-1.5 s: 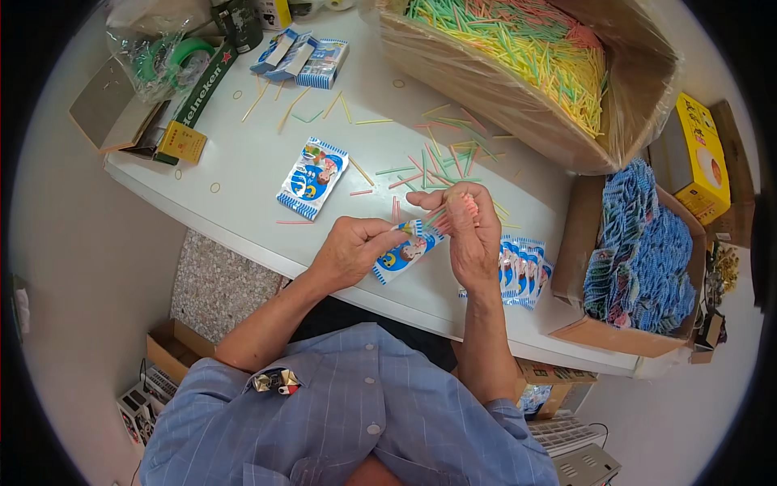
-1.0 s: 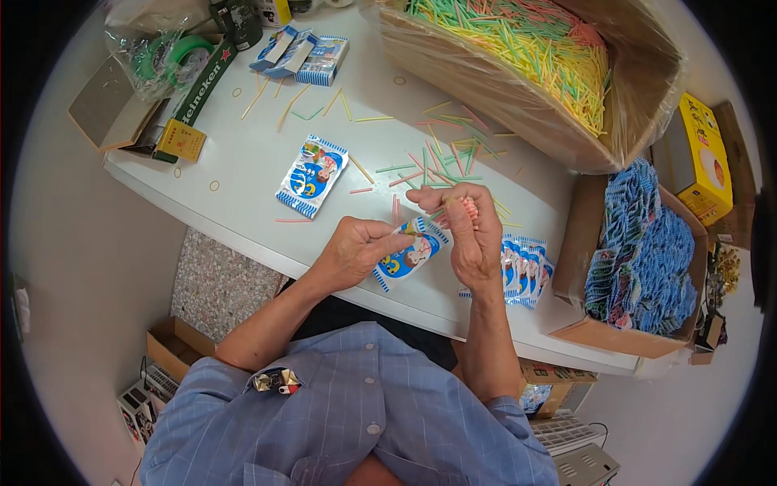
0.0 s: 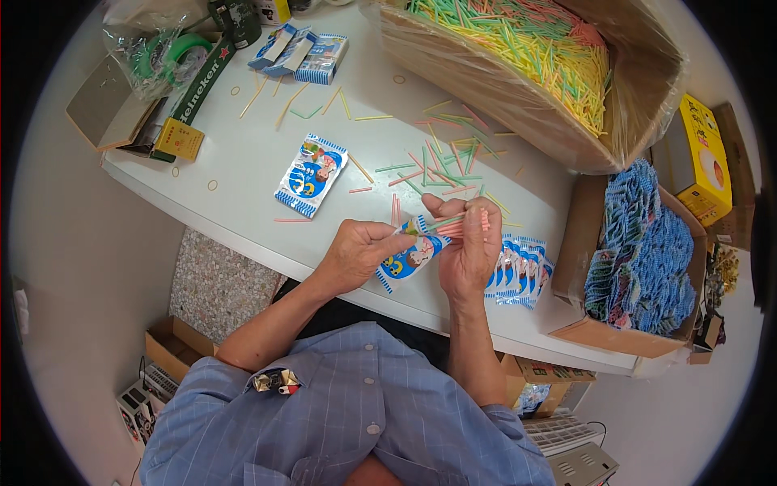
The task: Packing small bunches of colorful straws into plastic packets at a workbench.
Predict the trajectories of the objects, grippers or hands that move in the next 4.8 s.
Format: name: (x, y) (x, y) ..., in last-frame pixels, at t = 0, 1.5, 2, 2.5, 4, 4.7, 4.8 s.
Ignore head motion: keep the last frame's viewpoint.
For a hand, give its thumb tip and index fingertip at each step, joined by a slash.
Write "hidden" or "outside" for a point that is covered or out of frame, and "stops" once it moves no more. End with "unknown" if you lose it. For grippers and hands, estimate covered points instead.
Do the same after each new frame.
blue and white printed packet: (409, 254) (412, 242) (410, 235) (397, 225) (477, 265) hidden hidden
bunch of pink and green straws: (456, 224) (442, 217) (436, 207) hidden hidden hidden hidden
bundle of filled blue packets: (517, 269) (517, 269) (517, 269) (517, 269) (510, 270) (506, 287) (518, 300)
left hand: (408, 240)/(411, 246) (409, 232)/(415, 233) (411, 232)/(415, 217) (402, 223)/(402, 203) (474, 274)/(468, 254) (473, 290)/(478, 247) (483, 294)/(505, 267)
right hand: (475, 211)/(464, 203) (464, 196)/(433, 197) (467, 194)/(427, 193) (464, 175)/(470, 166) (524, 262)/(546, 273) (499, 301)/(516, 272) (506, 307)/(523, 275)

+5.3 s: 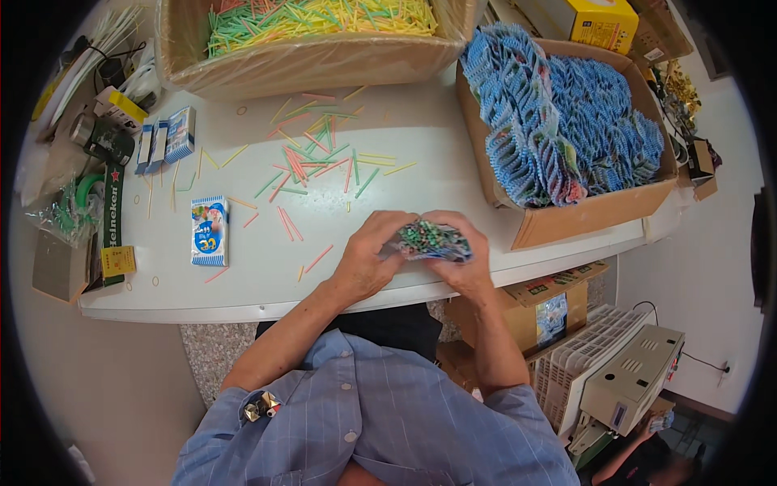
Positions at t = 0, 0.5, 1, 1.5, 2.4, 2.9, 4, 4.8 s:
bundle of filled blue packets: (430, 241) (439, 231) (439, 231) (438, 229) (429, 242) (620, 78) hidden hidden
left hand: (403, 252)/(409, 209) (421, 255)/(427, 197) (420, 252)/(426, 202) (419, 251)/(425, 199) (412, 254)/(420, 215) (432, 226)/(429, 191) (203, 243)/(193, 229) (211, 234)/(203, 241)
right hand: (418, 259)/(431, 220) (421, 259)/(438, 209) (426, 253)/(440, 210) (424, 253)/(440, 205) (417, 251)/(426, 222) (603, 75)/(618, 70) (574, 42)/(564, 34) outside

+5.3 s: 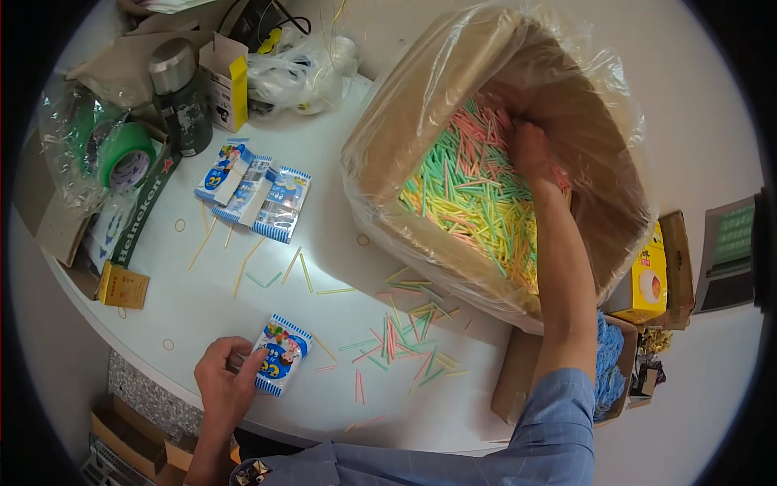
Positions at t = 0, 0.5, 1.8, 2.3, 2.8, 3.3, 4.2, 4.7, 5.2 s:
bunch of pink, green and yellow straws: hidden hidden (566, 244) (417, 395) (429, 401) (425, 397) (449, 403) (433, 394) (447, 395)
left hand: (260, 355)/(248, 350) (257, 357)/(249, 350) (252, 362)/(240, 338) (430, 364)/(432, 358) (419, 426)/(426, 392) (407, 416)/(394, 415) (405, 410)/(397, 404) (323, 381)/(316, 374) (266, 340)/(235, 311)
right hand: (510, 129)/(513, 128) (506, 130)/(510, 120) (570, 230)/(552, 234) (416, 388)/(400, 393) (434, 379)/(417, 375) (433, 383)/(420, 380) (451, 394)/(440, 386) (426, 390)/(422, 382) (473, 368)/(473, 361)

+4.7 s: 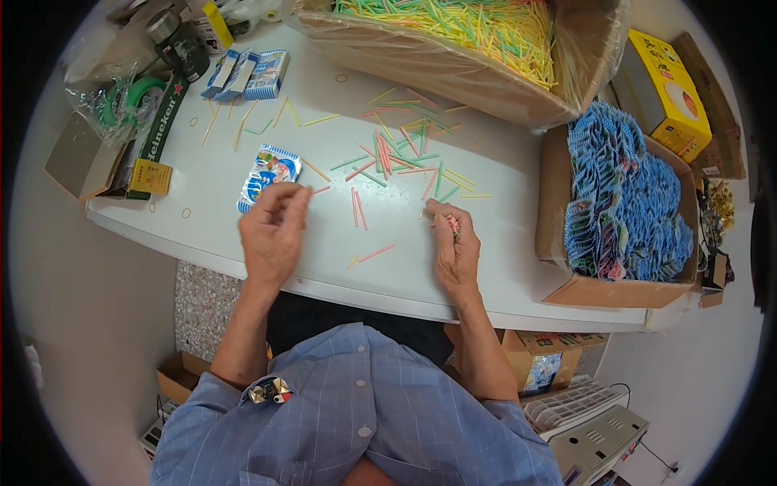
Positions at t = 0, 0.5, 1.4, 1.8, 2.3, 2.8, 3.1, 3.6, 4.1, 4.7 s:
bunch of pink, green and yellow straws: (452, 225) (467, 223) (494, 221) (508, 222) (486, 227) (487, 221) (484, 222) (490, 220) (462, 218) (451, 222)
blue and white printed packet: (270, 179) (270, 179) (270, 179) (271, 184) (267, 183) (246, 176) (273, 179) (388, 238) (385, 241) (401, 263)
left hand: (306, 195)/(303, 193) (256, 172)/(233, 160) (259, 172)/(241, 168) (267, 170)/(259, 176) (266, 171)/(255, 178) (239, 167)/(236, 159) (266, 167)/(276, 169) (385, 228)/(383, 240) (380, 229)/(385, 234) (399, 254)/(399, 259)
right hand: (440, 218)/(436, 211) (488, 182)/(489, 179) (509, 203)/(498, 202) (500, 206)/(489, 207) (485, 211)/(477, 212) (479, 211)/(471, 211) (475, 215)/(468, 214) (525, 201)/(514, 197) (498, 194)/(485, 192) (493, 199)/(472, 193)

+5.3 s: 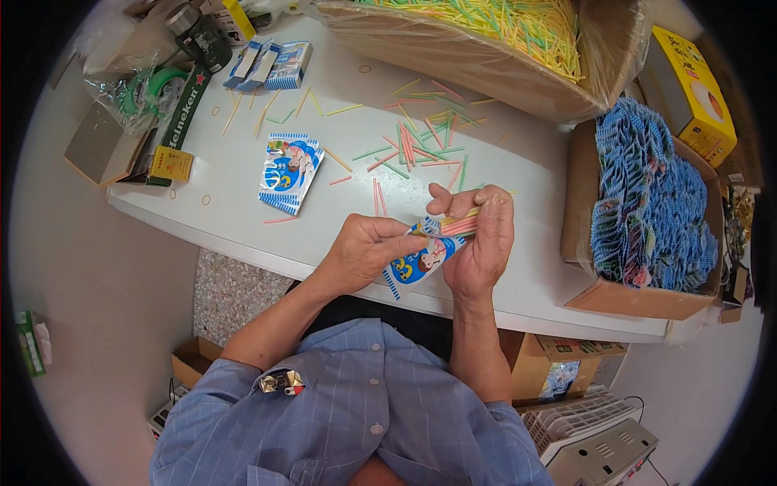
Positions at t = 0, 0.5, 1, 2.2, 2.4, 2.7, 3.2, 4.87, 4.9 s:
blue and white printed packet: (420, 256) (417, 253) (423, 246) (520, 259) (514, 248) stops
blue and white printed packet: (293, 173) (293, 173) (293, 173) (297, 170) (297, 171) (293, 172) (283, 162) (416, 104) (398, 101)
left hand: (420, 241)/(424, 244) (416, 238)/(420, 243) (422, 236)/(428, 231) (281, 165)/(269, 168) (283, 166)/(279, 171) (276, 168)/(271, 169) (266, 168)/(263, 164) (402, 112)/(407, 120) (381, 100)/(389, 104)
right hand: (497, 201)/(475, 199) (491, 212)/(472, 206) (469, 198)/(431, 197) (536, 243)/(540, 248) (539, 228)/(545, 224) outside outside (428, 178)/(419, 176) (437, 179)/(430, 174)

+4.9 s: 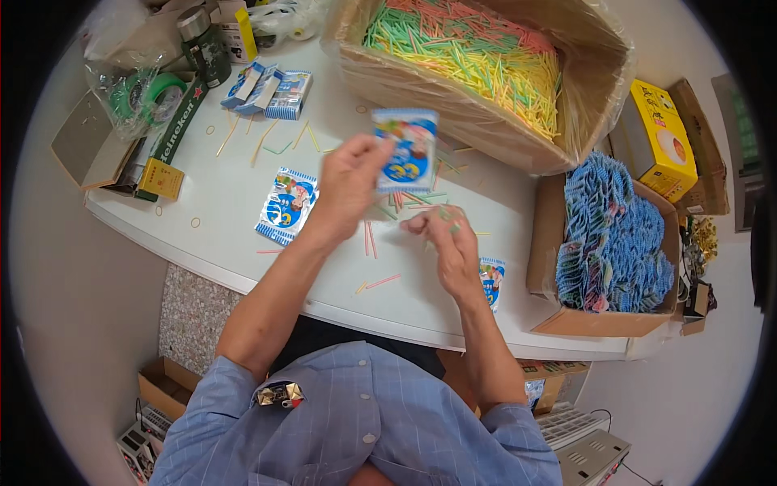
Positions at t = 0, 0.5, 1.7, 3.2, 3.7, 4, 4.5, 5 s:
blue and white printed packet: (404, 151) (380, 184) (406, 266) (484, 285) stops
bunch of pink and green straws: (449, 222) (450, 248) (452, 230) hidden hidden hidden hidden hidden
blue and white printed packet: (288, 205) (288, 205) (288, 205) (288, 205) (295, 197) (292, 195) (295, 195) (255, 160)
left hand: (388, 146)/(392, 150) (379, 172)/(381, 174) (410, 259)/(405, 270) (290, 202)/(273, 195) (279, 200)/(274, 196) (276, 212)/(274, 197) (277, 213)/(274, 196) (239, 189)/(242, 182)
right hand: (428, 222)/(421, 217) (439, 243)/(434, 235) (464, 220)/(451, 218) (496, 277)/(507, 276) (510, 20)/(511, 18) (478, 15)/(481, 15) (476, 11)/(477, 8) outside/(497, 4)

